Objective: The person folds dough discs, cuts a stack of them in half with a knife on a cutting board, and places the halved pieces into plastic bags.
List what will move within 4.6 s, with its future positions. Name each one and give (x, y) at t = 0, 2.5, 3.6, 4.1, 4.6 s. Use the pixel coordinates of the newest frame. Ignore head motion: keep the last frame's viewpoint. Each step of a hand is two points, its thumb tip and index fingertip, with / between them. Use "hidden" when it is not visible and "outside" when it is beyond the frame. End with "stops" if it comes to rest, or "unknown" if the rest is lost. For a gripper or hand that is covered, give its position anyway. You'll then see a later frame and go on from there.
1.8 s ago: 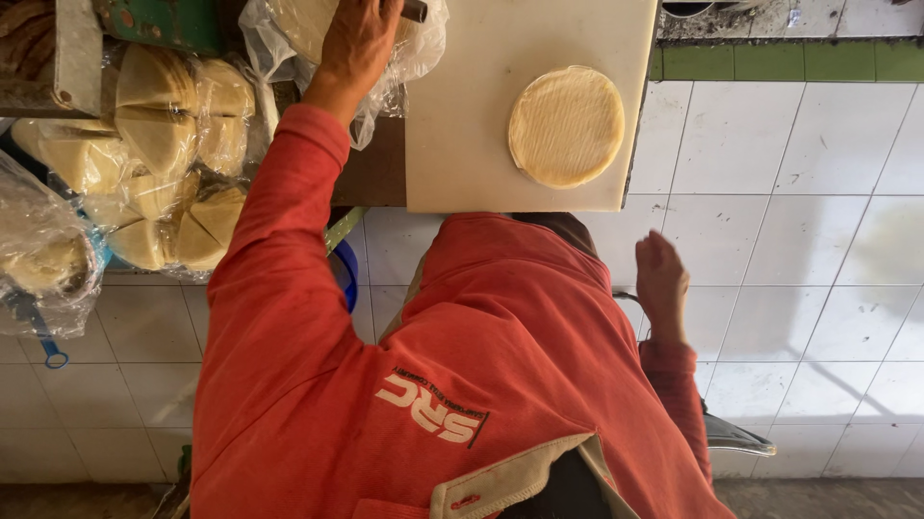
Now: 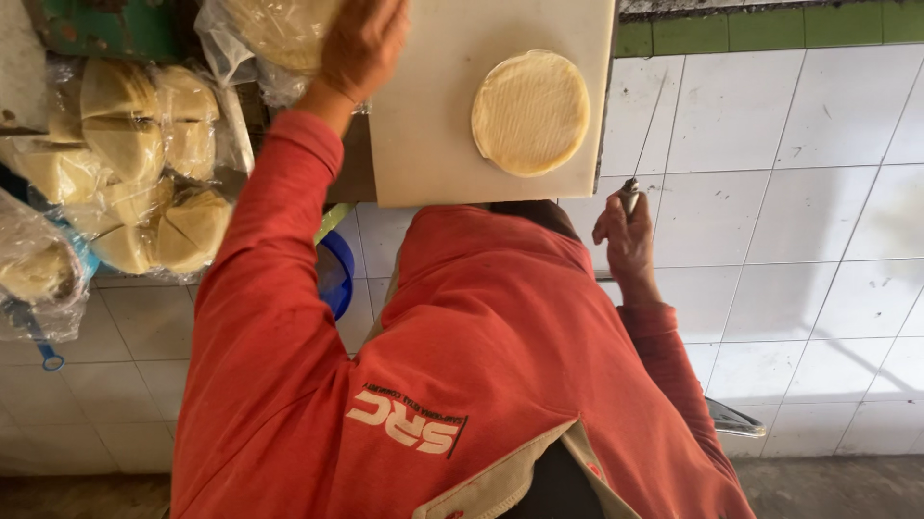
kitchen knife with dark handle: (640, 161) (591, 105) (589, 68) (581, 110) (578, 113)
left hand: (398, 23)/outside (567, 84)/(608, 64) (562, 101)/(598, 75) (552, 96)/(604, 71) (559, 89)/(609, 63)
right hand: (614, 199)/(610, 204) (574, 130)/(594, 111) (560, 104)/(587, 95) (560, 142)/(573, 148) (559, 143)/(573, 146)

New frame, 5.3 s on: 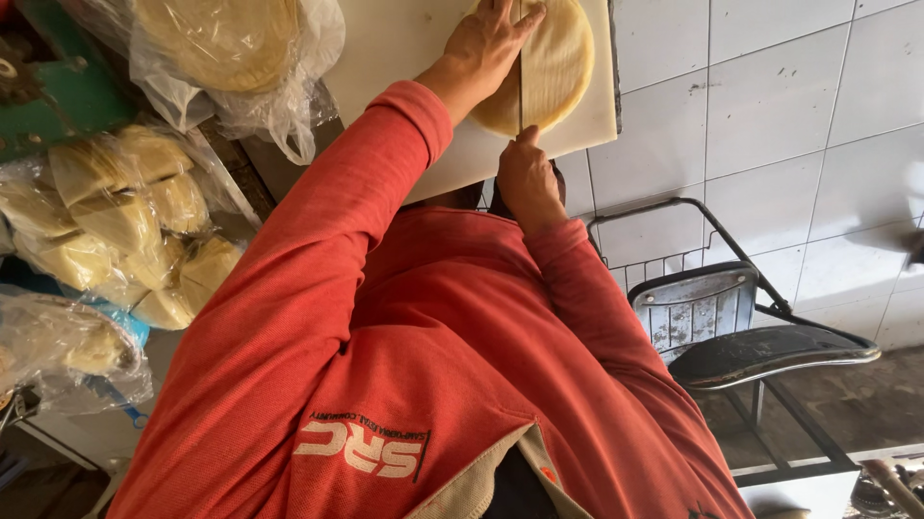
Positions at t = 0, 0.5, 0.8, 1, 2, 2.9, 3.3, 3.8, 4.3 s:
kitchen knife with dark handle: (520, 101) (525, 112) (523, 117) (524, 118) (526, 120) (529, 83) (527, 104) (531, 194) (631, 157)
right hand: (510, 144)/(526, 140) (515, 153)/(532, 151) (515, 161)/(534, 160) (515, 158)/(534, 159) (515, 153)/(534, 156) (516, 127)/(537, 125) (517, 147)/(535, 147) (532, 248)/(541, 246) (608, 202)/(628, 205)

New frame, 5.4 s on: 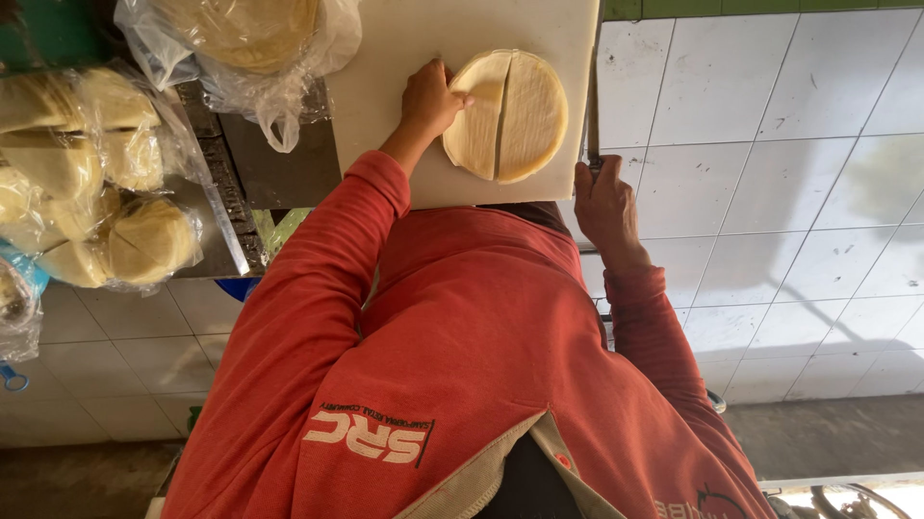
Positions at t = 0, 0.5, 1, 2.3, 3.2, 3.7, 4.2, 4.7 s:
kitchen knife with dark handle: (593, 127) (519, 85) (517, 58) outside (535, 184) stops
stack of pale dough sheets: (501, 115) (506, 102) (511, 92) (427, 120) (564, 197) (604, 99) stops
left hand: (473, 97)/(448, 86) (499, 53)/(475, 34) (502, 52)/(485, 29) (388, 109)/(379, 106) (518, 198)/(516, 194) (587, 157)/(589, 153) (593, 154)/(597, 159) (588, 161)/(594, 175)
right hand: (577, 167)/(596, 171) (503, 150)/(521, 152) (496, 126)/(513, 132) (487, 35)/outside (603, 179)/(604, 162) (613, 54)/(624, 39) (611, 43)/(626, 25) (598, 28)/outside

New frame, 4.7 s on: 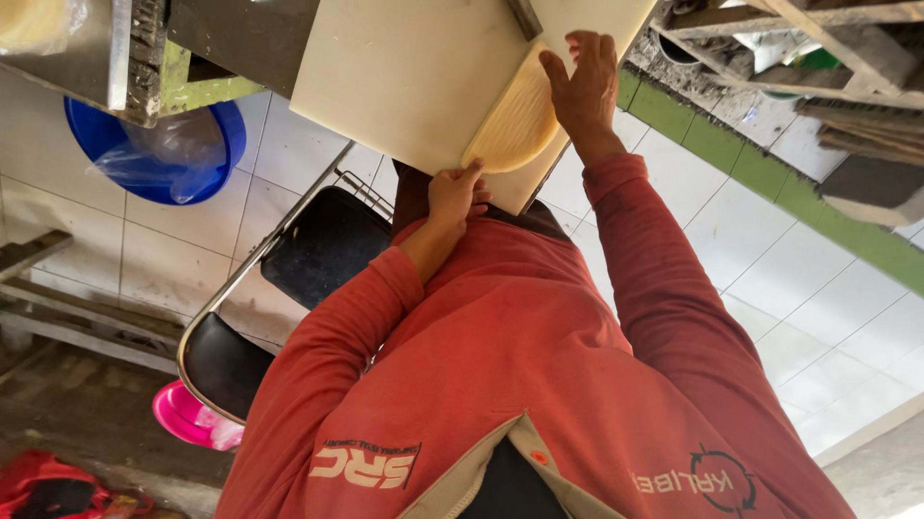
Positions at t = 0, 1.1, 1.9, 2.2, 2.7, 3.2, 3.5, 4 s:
kitchen knife with dark handle: (521, 13) (480, 137) (479, 149) (485, 146) (482, 142) (479, 135) stops
stack of pale dough sheets: (520, 115) (423, 178) (415, 159) stops
left hand: (480, 158)/(477, 175) (467, 189)/(464, 161) (483, 165)/(454, 147) (485, 163)/(455, 145) (476, 163)/(458, 133) (485, 157)/(461, 113) (478, 156)/(442, 139) (478, 149)/(443, 139)
right hand: (542, 53)/(566, 38) (513, 148)/(518, 144) (515, 164)/(511, 148) (518, 161)/(512, 144) (519, 162)/(528, 145) (520, 157)/(531, 141) (521, 149)/(532, 136) (518, 148)/(528, 137)

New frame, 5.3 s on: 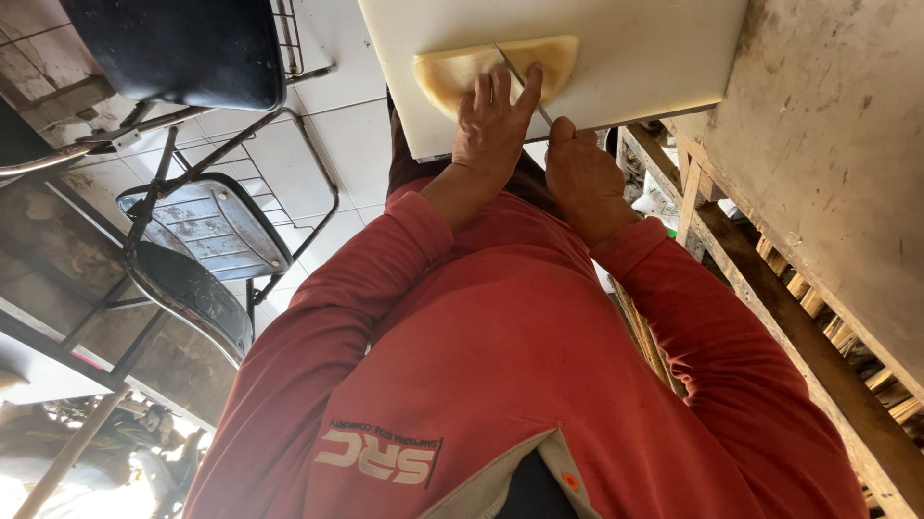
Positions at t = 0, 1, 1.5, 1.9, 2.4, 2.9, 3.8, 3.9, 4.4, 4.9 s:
kitchen knife with dark handle: (533, 97) (521, 76) (516, 68) (530, 95) (537, 110) (496, 50) (573, 28) (570, 2) (553, 8) (553, 8)
stack of pale dough sheets: (497, 76) (497, 76) (497, 76) (497, 76) (497, 76) (497, 76) (497, 76) (447, 85) (439, 85) (439, 82)
left hand: (509, 112)/(533, 61) (511, 113)/(540, 63) (510, 111)/(532, 51) (501, 104)/(529, 50) (497, 98)/(520, 46) (498, 100)/(513, 38) (414, 87)/(382, 37) (411, 88)/(378, 36) (405, 91)/(382, 52) (406, 95)/(388, 53)
right hand: (554, 145)/(573, 140) (551, 130)/(562, 121) (542, 130)/(554, 119) (559, 142)/(570, 136) (567, 171)/(579, 164) (517, 112)/(532, 92) (565, 93)/(595, 67) (563, 65)/(595, 32) (488, 54)/(520, 41) (487, 49)/(524, 35)

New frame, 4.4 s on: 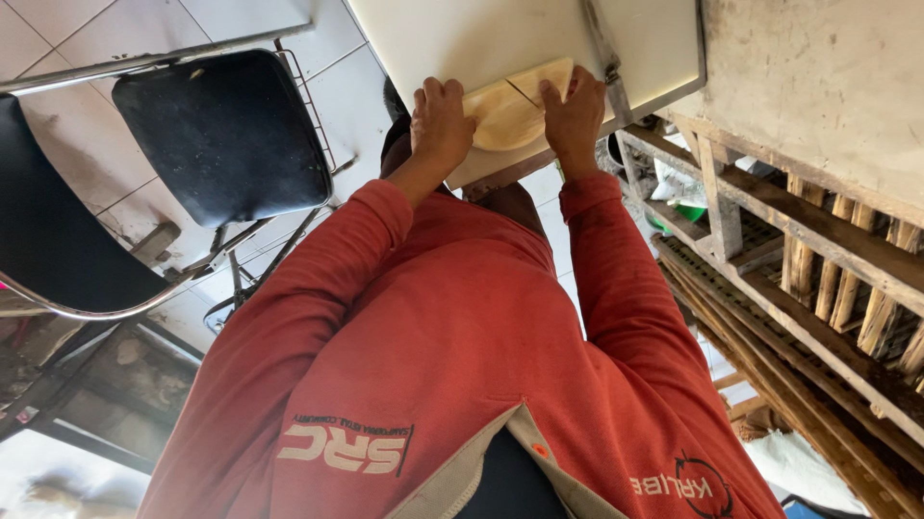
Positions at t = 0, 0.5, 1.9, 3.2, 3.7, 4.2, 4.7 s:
kitchen knife with dark handle: (601, 43) (601, 43) (601, 43) (663, 133) (608, 126) (597, 128) (597, 129)
stack of pale dough sheets: (508, 111) (506, 112) (563, 143) (627, 141) (635, 135) stops
wedge of stacked dough sheets: (546, 81) (542, 81) (605, 104) (648, 8) hidden hidden hidden
left hand: (476, 121)/(457, 91) (476, 126)/(461, 93) (600, 81)/(595, 67) (612, 144)/(631, 121) (609, 129)/(635, 101) (597, 144)/(639, 118) (583, 138)/(639, 120)
right hand: (545, 86)/(573, 73) (543, 84)/(575, 69) (621, 100)/(616, 93) (651, 171)/(671, 157) (592, 181)/(625, 157) (588, 172)/(598, 178) (585, 178)/(597, 182)

